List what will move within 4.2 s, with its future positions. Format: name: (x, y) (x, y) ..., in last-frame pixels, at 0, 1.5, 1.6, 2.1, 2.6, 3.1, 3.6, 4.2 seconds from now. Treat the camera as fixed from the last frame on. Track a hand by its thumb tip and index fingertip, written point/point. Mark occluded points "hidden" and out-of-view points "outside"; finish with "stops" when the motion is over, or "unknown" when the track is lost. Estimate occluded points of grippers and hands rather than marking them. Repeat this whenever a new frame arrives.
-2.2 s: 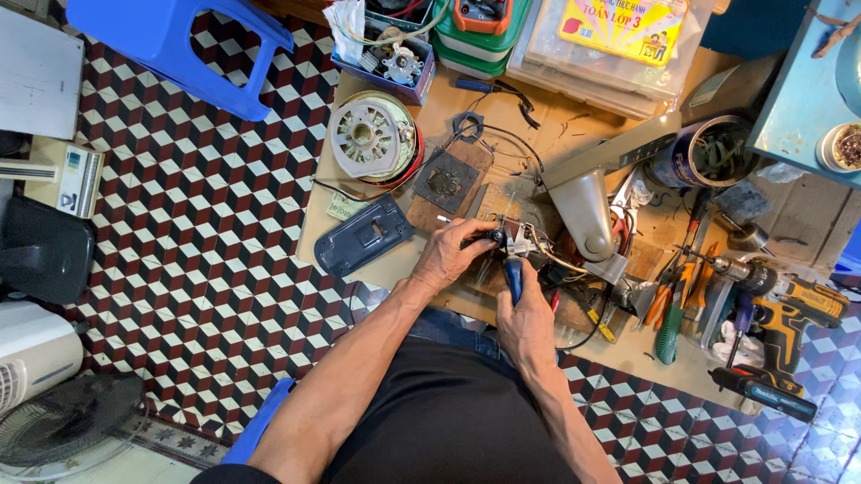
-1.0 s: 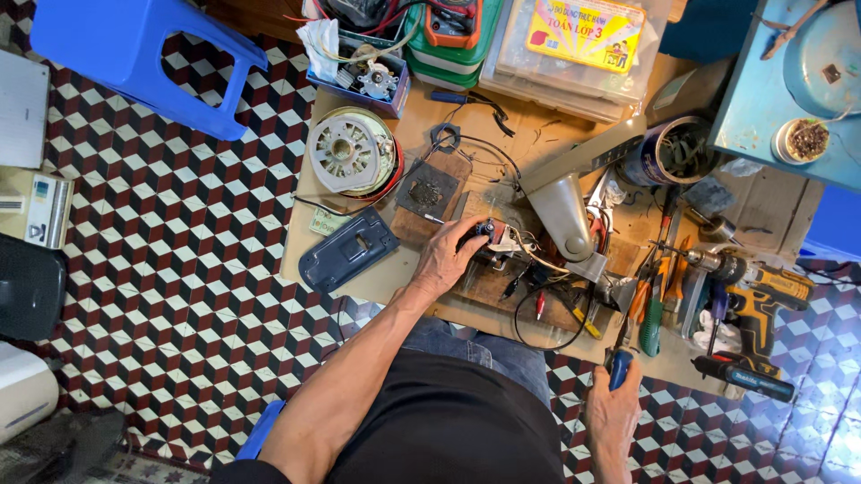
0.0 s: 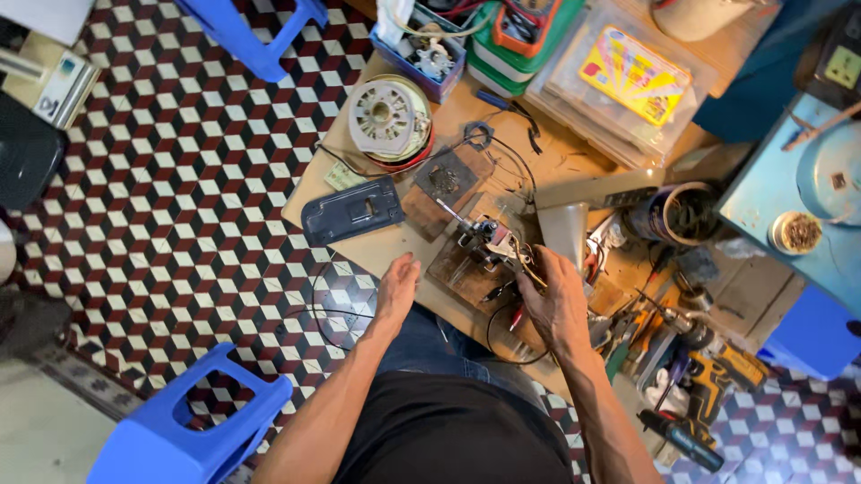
fan motor with metal shaft: (487, 241) (481, 236) (483, 241) (485, 253) (487, 252) (487, 248) (484, 256) (470, 259)
left hand: (417, 259)/(412, 250) (476, 221)/(469, 228) (475, 227)/(474, 234) (469, 246)/(468, 248) (472, 243)/(471, 250) (501, 279)/(475, 232) (502, 286)/(482, 235) (488, 269)/(460, 245)
right hand: (519, 277)/(537, 246) (477, 244)/(496, 240) (478, 247)/(495, 238) (478, 260)/(497, 258) (479, 254)/(498, 255) (502, 235)/(508, 244) (506, 238)/(513, 255) (586, 231)/(593, 240)

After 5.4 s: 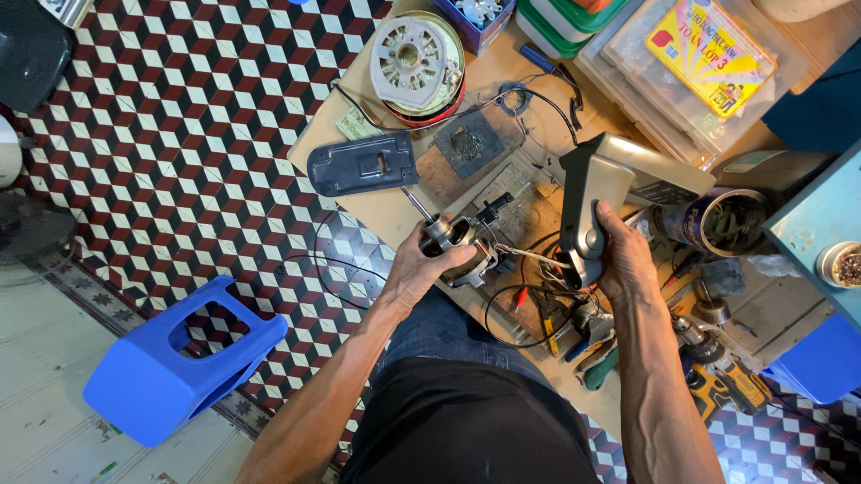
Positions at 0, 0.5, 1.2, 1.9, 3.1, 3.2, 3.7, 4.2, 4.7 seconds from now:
fan motor with metal shaft: (455, 247) (449, 257) (456, 256) (470, 240) (479, 162) (480, 160) (507, 156) (513, 158) (507, 154)
grey fan base with neck: (605, 188) (604, 185) (578, 197) (576, 241) (602, 237) (608, 236) (632, 240) stops
left hand: (467, 252)/(452, 221) (462, 271)/(446, 225) (479, 277)/(460, 218) (489, 270)/(479, 199) (493, 190)/(485, 133) (497, 186)/(486, 125) (524, 183)/(504, 124) (531, 182)/(511, 128) (523, 182)/(503, 128)
right hand: (602, 206)/(585, 212) (599, 199)/(586, 202) (606, 200)/(585, 188) (643, 234)/(600, 222) (570, 217)/(579, 194) (572, 213)/(576, 188) (592, 209)/(581, 185) (586, 208)/(574, 191) (576, 208)/(569, 186)

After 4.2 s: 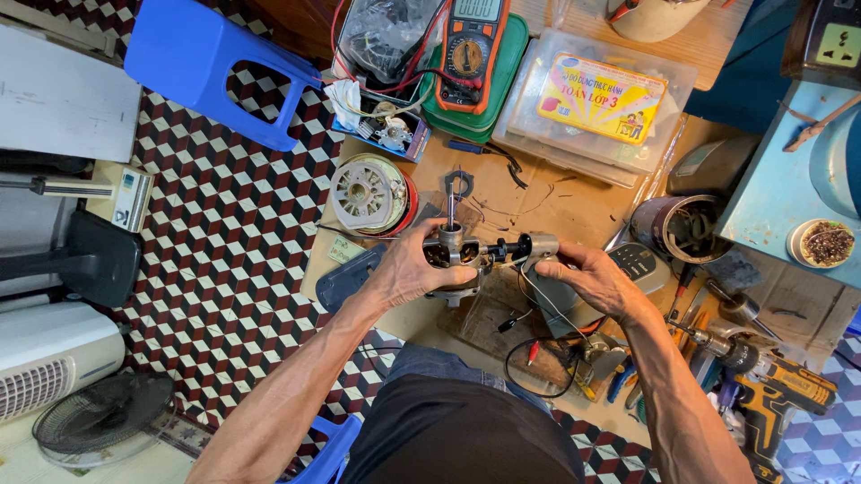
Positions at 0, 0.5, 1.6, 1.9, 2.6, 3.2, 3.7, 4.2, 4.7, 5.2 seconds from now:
fan motor with metal shaft: (453, 257) (448, 254) (459, 258) (468, 255) (473, 251) (477, 251) (516, 261) (524, 269) (515, 270) (523, 271)
grey fan base with neck: (592, 285) (589, 286) (590, 285) (589, 283) (591, 283) (594, 279) (609, 278) stops
left hand: (469, 278)/(448, 227) (462, 279)/(443, 229) (472, 291)/(456, 222) (483, 285)/(467, 216) (494, 272)/(472, 213) (493, 281)/(478, 213) (534, 289)/(505, 217) (543, 300)/(511, 230) (538, 302)/(500, 234) (545, 304)/(508, 235)
right hand: (540, 270)/(532, 251) (531, 273)/(525, 250) (536, 277)/(531, 256) (545, 274)/(538, 254) (548, 279)/(541, 259) (540, 274)/(534, 254) (610, 237)/(575, 253) (625, 237)/(582, 251) stops

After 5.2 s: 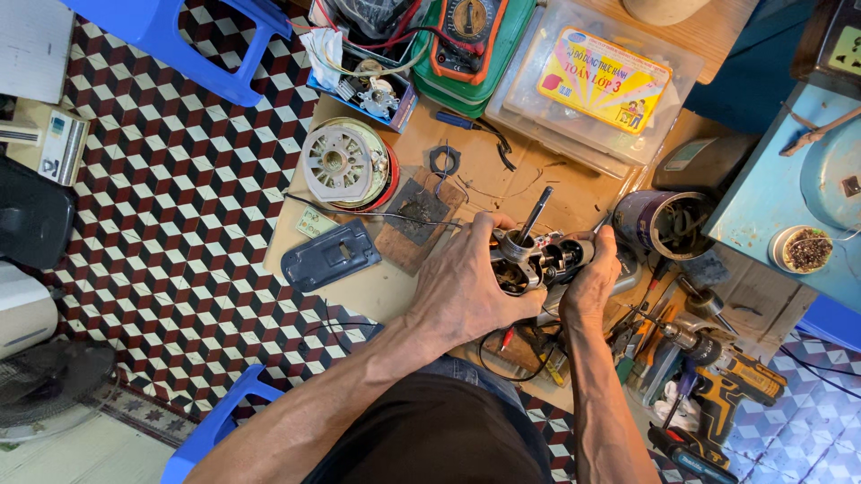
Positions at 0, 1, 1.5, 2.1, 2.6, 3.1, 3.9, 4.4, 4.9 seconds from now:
fan motor with metal shaft: (517, 262) (519, 265) (481, 261) (493, 255) (450, 259) (429, 278) (425, 279) (422, 286) (414, 296)
grey fan base with neck: (592, 272) (596, 271) (590, 277) (595, 273) (578, 274) (575, 278) (565, 282) (549, 278) (538, 278)
left hand: (538, 298)/(502, 222) (528, 293)/(519, 218) (507, 283)/(475, 222) (514, 280)/(493, 214) (475, 270)/(441, 223) (438, 270)/(423, 251) (429, 274)/(420, 259) (424, 275)/(416, 258) (411, 280)/(407, 270)
right hand: (613, 231)/(571, 241) (593, 230)/(560, 241) (566, 235)/(532, 246) (569, 227)/(534, 242) (520, 225)/(513, 240) (483, 233)/(489, 222) (497, 265)/(502, 248) (565, 266)/(584, 267) (555, 267)/(581, 255)

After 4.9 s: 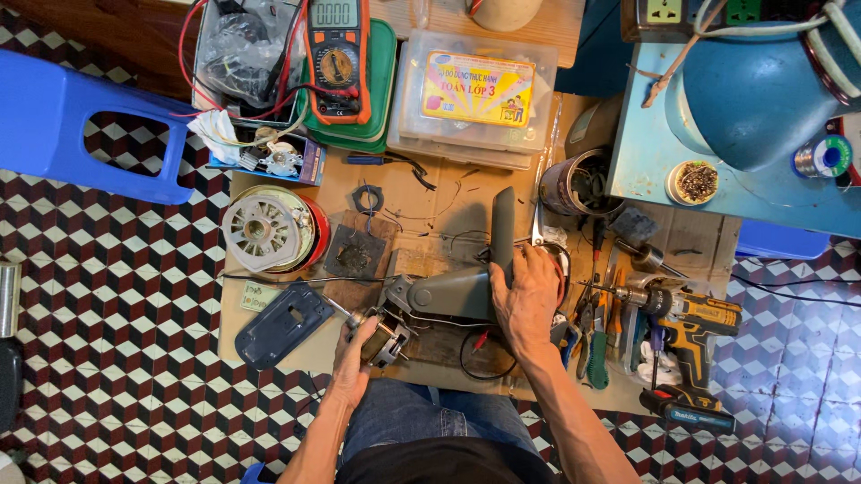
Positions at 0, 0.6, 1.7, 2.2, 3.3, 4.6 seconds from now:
grey fan base with neck: (482, 282) (469, 269) (469, 269) (469, 269) (480, 253) (492, 244)
left hand: (368, 322)/(365, 314) (364, 317)/(367, 313) (372, 319)/(368, 308) (376, 319)/(369, 309) (381, 319)/(372, 310) (388, 323)/(373, 307)
right hand: (495, 267)/(515, 248) (553, 307)/(563, 287) (454, 320)/(455, 310) (468, 319)/(454, 316) (399, 279)/(404, 269) (404, 267)/(411, 261)

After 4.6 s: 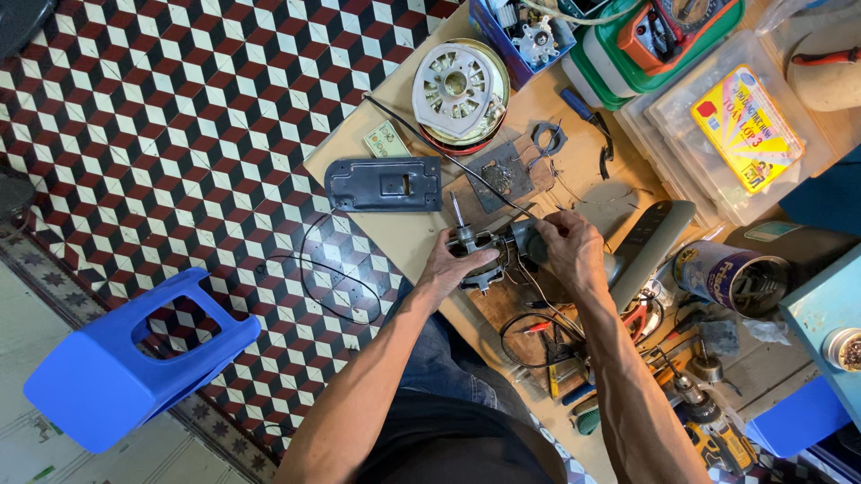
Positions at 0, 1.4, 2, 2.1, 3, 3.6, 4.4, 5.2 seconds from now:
yellow and black cordless drill: (718, 438) (718, 438) (718, 438) (718, 438) (718, 438) (695, 438) (678, 389) (645, 293)
right hand: (539, 222)/(542, 222) (526, 229)/(536, 226) (523, 219)/(538, 225) (524, 219)/(539, 226) (518, 223)/(536, 216) (670, 436)/(690, 452) (637, 395)/(649, 373) (600, 308)/(617, 285)

